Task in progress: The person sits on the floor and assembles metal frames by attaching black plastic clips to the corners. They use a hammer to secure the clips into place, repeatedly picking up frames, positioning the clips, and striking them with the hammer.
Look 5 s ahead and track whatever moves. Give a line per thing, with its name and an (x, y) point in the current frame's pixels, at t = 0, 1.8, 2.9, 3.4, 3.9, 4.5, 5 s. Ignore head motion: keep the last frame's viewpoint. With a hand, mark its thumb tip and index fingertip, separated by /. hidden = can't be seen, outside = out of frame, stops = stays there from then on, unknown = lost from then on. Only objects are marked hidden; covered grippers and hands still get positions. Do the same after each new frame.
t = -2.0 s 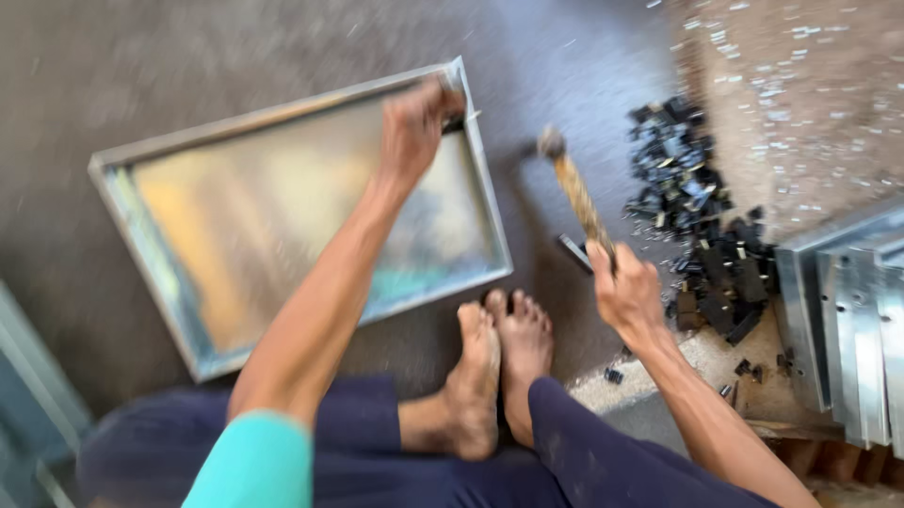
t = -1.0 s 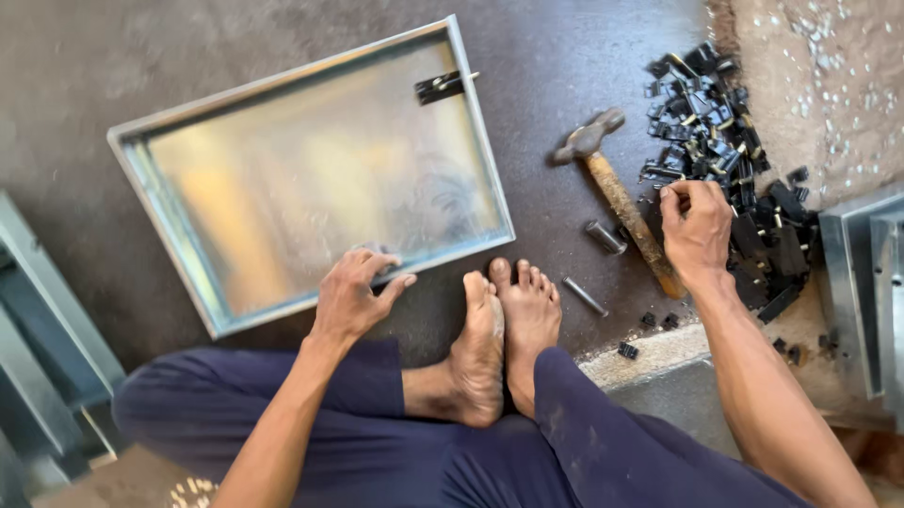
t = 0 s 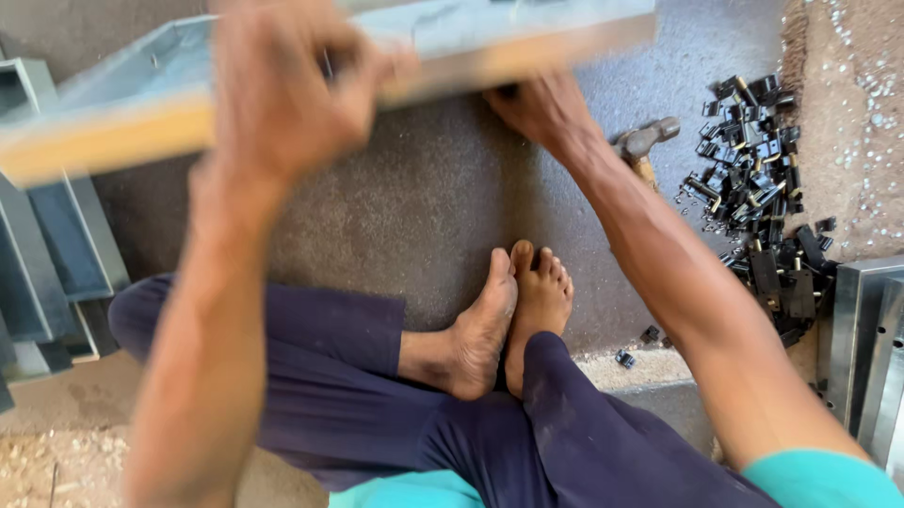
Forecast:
shallow galvanized metal tray frame: (339, 71) hidden hidden (376, 84) (376, 84) (376, 84) (376, 103)
hammer with wooden handle: (646, 169) (588, 107) (563, 123) (784, 136) (770, 166) (739, 107) (580, 83)
thin steel punch rod: (632, 262) (632, 262) (632, 262) (635, 243) (581, 64) (513, 28) outside
right hand: (505, 84)/(506, 65) (576, 184)/(573, 208) (572, 192)/(569, 218) (735, 223)/(694, 244) (744, 241)/(710, 264) (665, 174)/(646, 209) (595, 161)/(584, 198)

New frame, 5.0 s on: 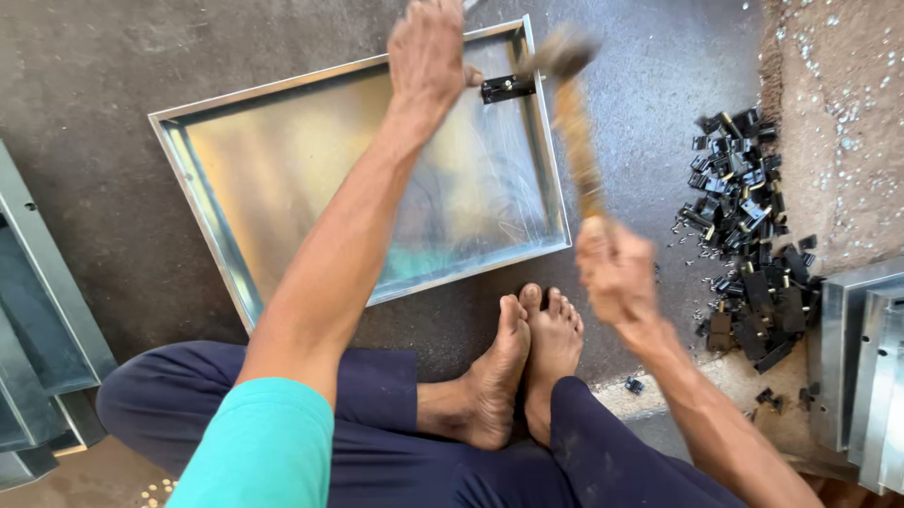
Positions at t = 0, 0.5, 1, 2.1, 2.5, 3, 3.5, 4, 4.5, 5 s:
shallow galvanized metal tray frame: (367, 172) (372, 161) (372, 188) (432, 137) (328, 192) (359, 185) stops
hammer with wooden handle: (579, 148) (592, 112) (620, 222) (648, 224) (662, 225) stops
black latch clip with brass pin: (508, 87) (515, 78) (516, 106) (325, 235) (220, 306) (231, 253) stops
black latch clip with brass pin: hidden hidden hidden hidden hidden (436, 234) (446, 199) (426, 187) (455, 178) (457, 183)
thin steel punch rod: (468, 6) hidden hidden (691, 228) stops
left hand: (483, 82)/(453, 33) (486, 79)/outside (512, 95)/(474, 14) (289, 123)/(281, 125) (356, 292)/(356, 289) (480, 267)/(457, 240) (469, 234)/(472, 191) (451, 218)/(427, 188) (455, 207)/(454, 180) (449, 187)/(458, 187)
right hand: (598, 224)/(587, 256) (609, 223)/(594, 248) (619, 270)/(619, 286) (569, 208)/(591, 162) (591, 222)/(597, 202) (790, 224)/(801, 203) (666, 252)/(667, 243) (681, 244)/(678, 237) (514, 229)/(512, 216) (512, 236)/(511, 223)

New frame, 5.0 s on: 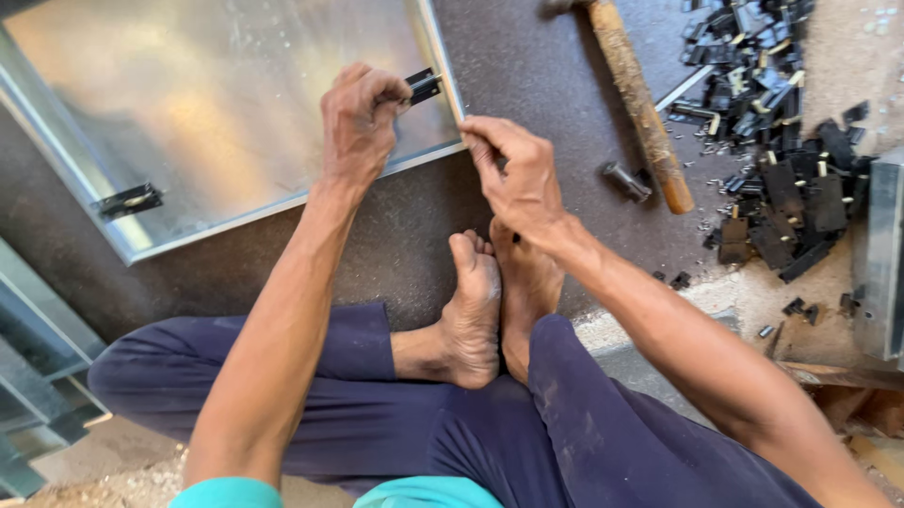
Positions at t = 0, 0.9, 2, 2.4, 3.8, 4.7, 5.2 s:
hammer with wooden handle: (633, 96) (633, 96) (633, 96) (629, 75) (759, 215) (716, 125) (564, 152)
black latch clip with brass pin: (420, 87) (416, 109) (447, 85) (441, 91) (446, 108) stops
thin steel punch rod: (684, 87) (684, 87) (684, 87) (684, 87) hidden (451, 70) (464, 66)
left hand: (398, 91)/(406, 88) (409, 114)/(411, 100) (438, 102)/(431, 84) (442, 95)/(431, 91) (670, 100)/(685, 78) (464, 69)/(466, 51) (450, 68)/(458, 49)
right hand: (466, 138)/(462, 122) (473, 128)/(460, 117) (549, 114)/(573, 101) (642, 154)/(648, 168) (722, 287)/(688, 305) (694, 222)/(668, 241) (592, 201)/(605, 212)

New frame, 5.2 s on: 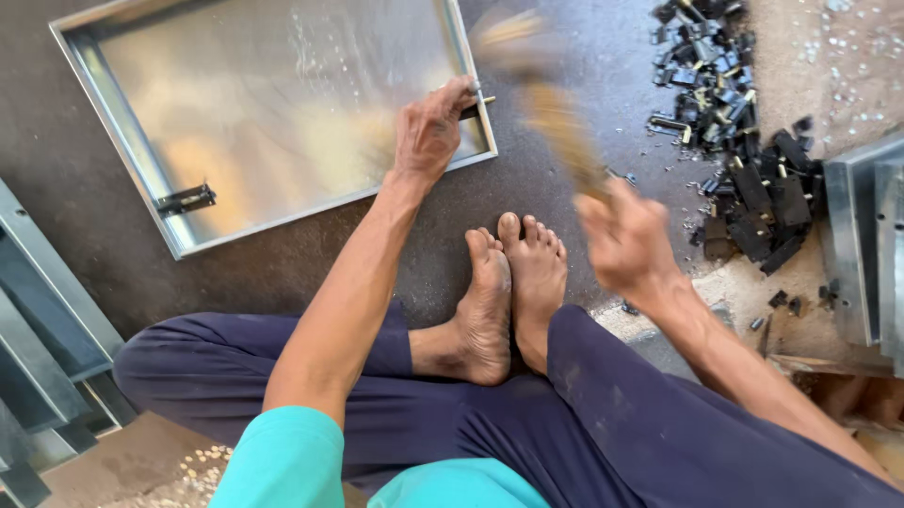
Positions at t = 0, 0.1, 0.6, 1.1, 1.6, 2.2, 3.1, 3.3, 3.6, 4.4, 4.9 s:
shallow galvanized metal tray frame: (280, 110) (280, 110) (280, 110) (280, 110) (280, 110) (280, 110) (280, 110) (283, 118) (226, 110) (311, 121) (303, 116)
hammer with wooden handle: (565, 134) (550, 136) (722, 207) (588, 197) (764, 184) (532, 156) (631, 218) (631, 218) (631, 218) (540, 159) (515, 148)
black latch clip with brass pin: (185, 200) (185, 200) (185, 200) (185, 200) (185, 200) (185, 200) (185, 200) (200, 210) (132, 175) (212, 204) (212, 204)
black latch clip with brass pin: (469, 109) (469, 109) (469, 109) (469, 109) (469, 109) (469, 109) (469, 109) (462, 116) (466, 103) (473, 74) (473, 74)
thin steel punch rod: (472, 89) (461, 88) (585, 190) (682, 270) stops
thick dark steel bolt-shaped punch: hidden hidden hidden (459, 80) (479, 94) (476, 92) (596, 297) (596, 297) (596, 297) (596, 297) hidden
left hand: (453, 100)/(461, 83) (456, 94)/(462, 85) (626, 189)/(632, 188) (459, 96)/(463, 70) (465, 103)/(473, 81) (461, 95)/(468, 72) (435, 165)/(421, 136) (433, 201)/(409, 180) (427, 114)/(391, 109) (447, 167)/(433, 160) (448, 164)/(434, 159)
right hand: (584, 198)/(595, 212) (587, 202)/(602, 221) (707, 271)/(690, 302) (606, 254)/(606, 283) (673, 187)/(647, 205) (574, 212)/(571, 215) (607, 157)/(608, 154) (543, 217)/(542, 204) (464, 119)/(474, 89) (583, 231)/(590, 221) (559, 206)/(561, 233)

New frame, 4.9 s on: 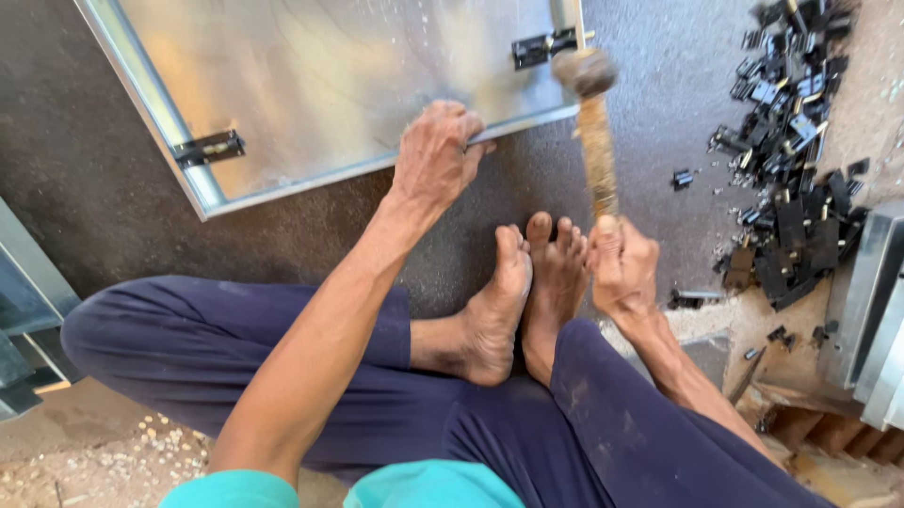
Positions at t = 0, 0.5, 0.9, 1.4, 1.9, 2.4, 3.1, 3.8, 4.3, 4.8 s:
shallow galvanized metal tray frame: (339, 63) (337, 59) (326, 48) (337, 45) (327, 38) (332, 19) (311, 50) hidden hidden hidden
hammer with wooden handle: (597, 158) (584, 160) (597, 165) (577, 166) (576, 173) (578, 175) (590, 301) stops
black latch clip with brass pin: (208, 148) (208, 148) (208, 148) (208, 148) (208, 148) (208, 148) (172, 163) hidden hidden hidden
black latch clip with brass pin: (544, 48) (544, 48) (544, 48) (551, 58) (540, 63) (535, 49) (502, 96) hidden hidden hidden
left hand: (487, 147)/(473, 138) (490, 148)/(477, 141) (512, 27)/(496, 16) (508, 49)/(491, 28) (492, 31)/(490, 8) (497, 60)/(493, 40) (385, 181)/(392, 189) unknown
right hand: (605, 219)/(595, 244) (602, 217)/(591, 241) (602, 221)/(592, 235) (595, 222)/(589, 241) (596, 222)/(584, 247) (588, 231)/(585, 236) (473, 174)/(471, 150) unknown

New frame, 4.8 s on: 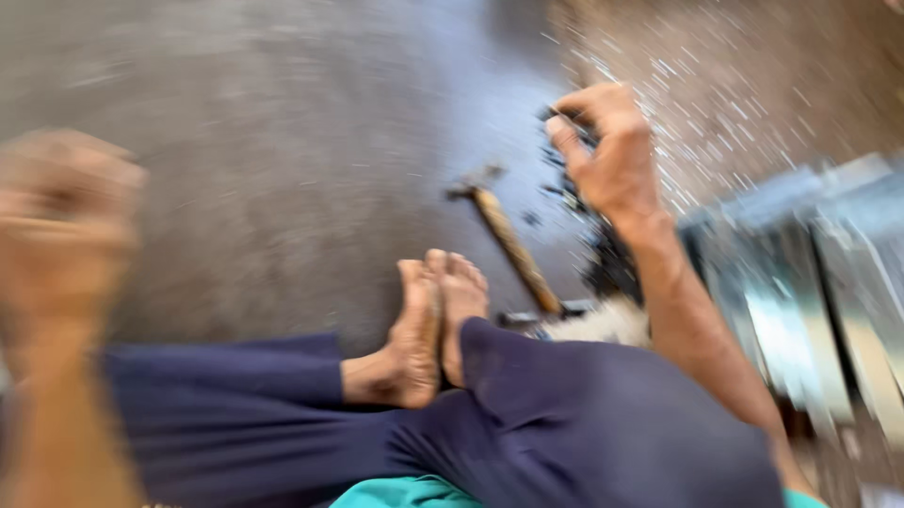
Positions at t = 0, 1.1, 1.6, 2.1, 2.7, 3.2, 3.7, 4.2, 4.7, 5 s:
shallow galvanized metal tray frame: hidden (491, 165) (271, 193) (271, 193) (271, 193) (247, 242) stops
hammer with wooden handle: (508, 243) (508, 243) (508, 243) (508, 243) (508, 243) (508, 243) (508, 243) (508, 243) (508, 243) (492, 267)
black latch clip with brass pin: hidden hidden hidden (493, 255) (337, 227) (324, 244) (368, 176) (374, 167) (379, 165) (383, 174)
left hand: (107, 167)/(101, 158) (315, 174)/(313, 123) (311, 266)/(294, 229) (503, 276)/(498, 245) (328, 235)/(322, 227) (304, 256)/(307, 252) (361, 187)/(351, 170) (363, 181)/(354, 166) (381, 177)/(359, 170) (376, 188)/(362, 177)
right hand: (558, 125)/(562, 108) (584, 260)/(567, 249) (594, 295)/(605, 265) (548, 270)/(550, 258) (526, 242)/(529, 240) (487, 205)/(488, 197) (400, 157)/(401, 153) (382, 180)/(393, 177) (540, 298)/(553, 309) (515, 300)/(537, 290)

